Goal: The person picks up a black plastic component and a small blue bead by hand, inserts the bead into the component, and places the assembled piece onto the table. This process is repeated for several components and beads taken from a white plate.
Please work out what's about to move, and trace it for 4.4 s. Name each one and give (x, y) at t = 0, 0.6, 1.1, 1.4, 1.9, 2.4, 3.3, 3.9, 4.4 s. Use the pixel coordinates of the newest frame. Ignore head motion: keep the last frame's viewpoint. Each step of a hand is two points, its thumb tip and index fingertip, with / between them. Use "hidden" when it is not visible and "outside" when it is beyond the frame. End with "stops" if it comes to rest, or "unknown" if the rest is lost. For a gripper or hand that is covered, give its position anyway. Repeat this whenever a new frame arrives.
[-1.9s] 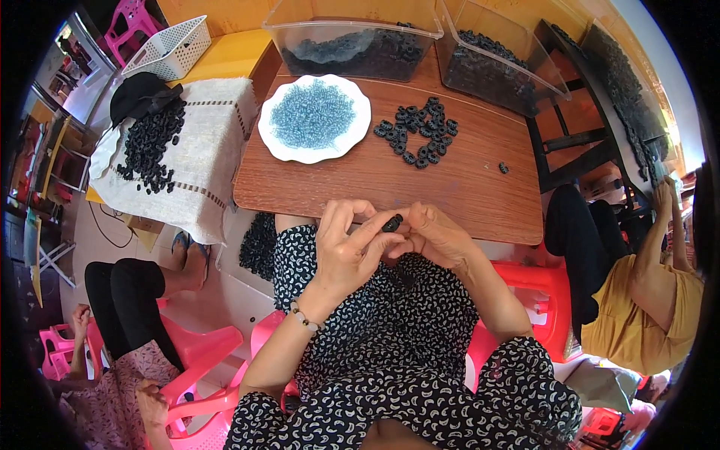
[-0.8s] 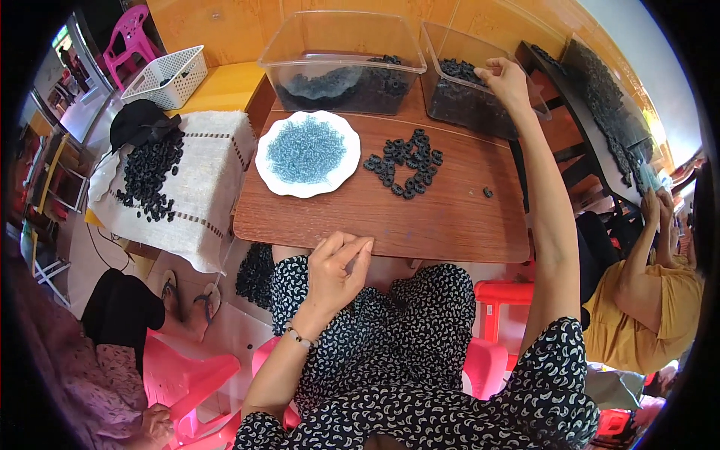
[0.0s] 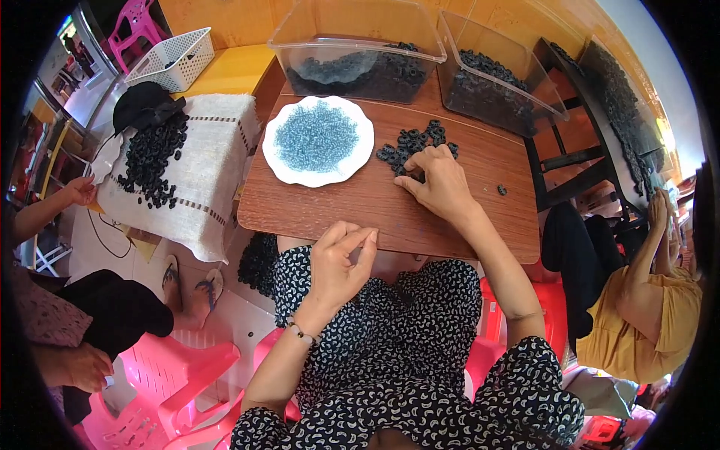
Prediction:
small black plastic component: (414, 174) (373, 227) (361, 219) (363, 219) (365, 212) (370, 210) (355, 212) (368, 214) (369, 215)
left hand: (374, 238)/(374, 229) (371, 231)/(373, 213) (366, 226)/(366, 206) (368, 227)/(368, 209) (370, 220)/(367, 204) (373, 218)/(370, 202) (363, 220)/(357, 203) (373, 221)/(368, 206) (374, 222)/(370, 207)
right hand: (400, 182)/(413, 171) (381, 238)/(380, 217) (405, 174)/(403, 166) (400, 171)/(399, 166) (406, 168)/(404, 162) (415, 159)/(412, 164) (359, 180)/(352, 166) (356, 177)/(355, 170) (355, 171)/(356, 166)

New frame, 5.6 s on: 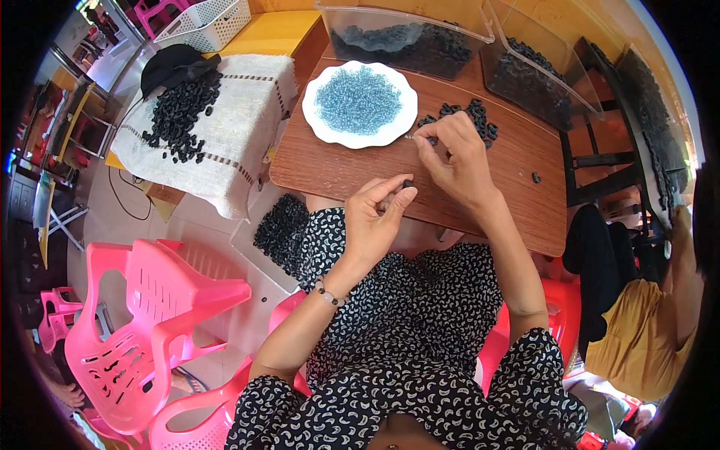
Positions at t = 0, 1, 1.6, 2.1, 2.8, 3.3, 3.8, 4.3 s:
small blue bead: (408, 137) (425, 192) (427, 188) (417, 189) hidden hidden hidden hidden
left hand: (415, 191)/(410, 176) (414, 203)/(417, 180) (399, 186)/(406, 171) (396, 181)/(401, 175) (404, 192)/(403, 184) (417, 204)/(420, 181) (411, 204)/(412, 174) (408, 196)/(407, 168)
right hand: (422, 142)/(426, 136) (435, 194)/(435, 191) (439, 192)/(441, 187) (427, 196)/(428, 185) (426, 197)/(429, 189) (426, 202)/(425, 191) (416, 197)/(414, 187) (435, 180)/(430, 178)

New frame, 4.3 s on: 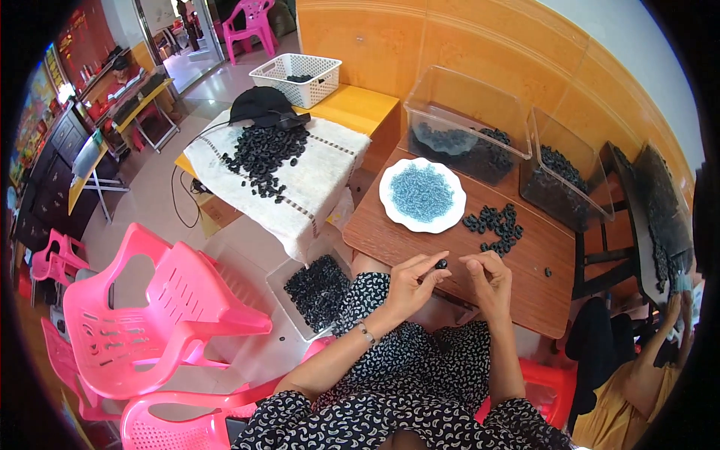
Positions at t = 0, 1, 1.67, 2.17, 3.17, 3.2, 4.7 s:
small black plastic component: (441, 264) (444, 270) (445, 273) (446, 274) (450, 279) (452, 279) (447, 263)
black plastic ring component: hidden (458, 265) (451, 274) (451, 274) (454, 279) (456, 280) (451, 264)
left hand: (444, 271)/(448, 250) (447, 277)/(450, 258) (444, 280)/(450, 264) (447, 280)/(452, 267) (445, 283)/(452, 270) (447, 284)/(454, 271) (433, 271)/(447, 250)
right hand: (467, 262)/(463, 260) (463, 267)/(458, 261) (457, 275)/(455, 270) (457, 275)/(456, 273) (457, 281)/(459, 276) (459, 281)/(460, 275) (460, 266)/(428, 252)

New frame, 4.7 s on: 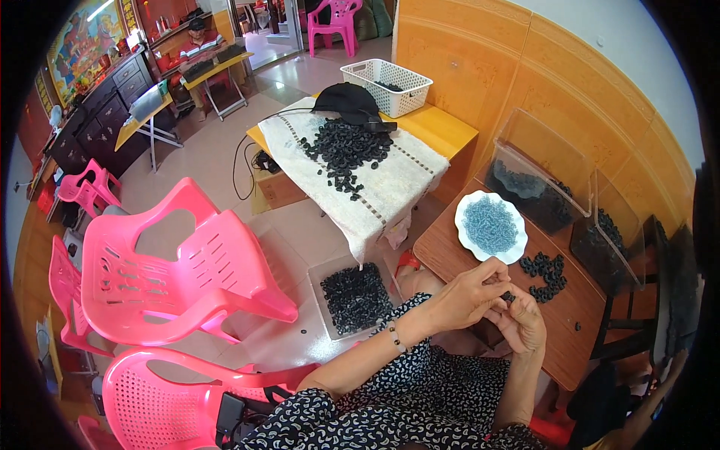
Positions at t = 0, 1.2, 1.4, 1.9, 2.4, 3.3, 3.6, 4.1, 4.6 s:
small black plastic component: (507, 297) (496, 297) (496, 302) (494, 311) (489, 307) hidden hidden hidden hidden
black plastic ring component: (511, 298) (500, 298) (500, 302) (496, 312) (491, 307) hidden hidden hidden hidden
left hand: (492, 301)/(511, 285) (491, 304)/(502, 290) (492, 309)/(505, 294) (491, 315)/(504, 302) (489, 312)/(499, 298) (482, 303)/(492, 295) (480, 301)/(489, 294) (479, 297)/(489, 290) (488, 301)/(493, 277)
right hand: (521, 301)/(491, 283) (513, 295)/(484, 288) (518, 292)/(487, 292) (509, 304)/(482, 303) (499, 306)/(493, 308) (596, 236)/(595, 237) (549, 274)/(549, 265) (537, 274)/(540, 265) (497, 285)/(497, 275)

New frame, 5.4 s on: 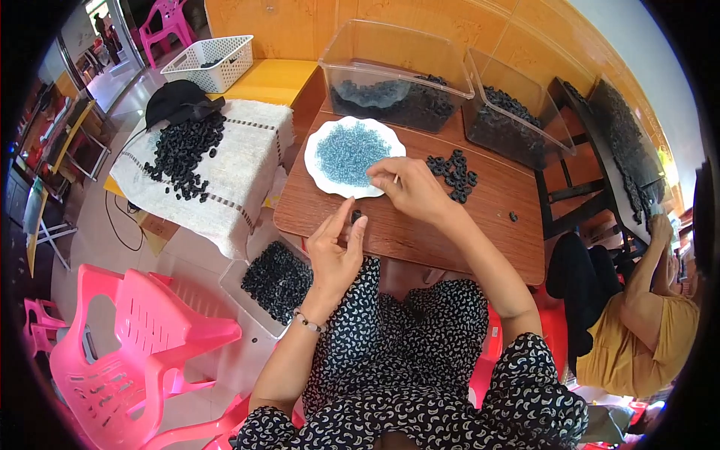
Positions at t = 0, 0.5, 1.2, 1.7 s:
small black plastic component: (356, 215) (342, 207) (340, 201) (340, 202)
small blue bead: hidden hidden (372, 154) (391, 155)
left hand: (365, 221)/(358, 204) (349, 211)/(347, 199) (337, 204)/(346, 193) (343, 206)/(345, 194)
right hand: (376, 186)/(372, 180) (365, 175)/(365, 168) (373, 154)/(375, 151) (393, 158)/(397, 158)

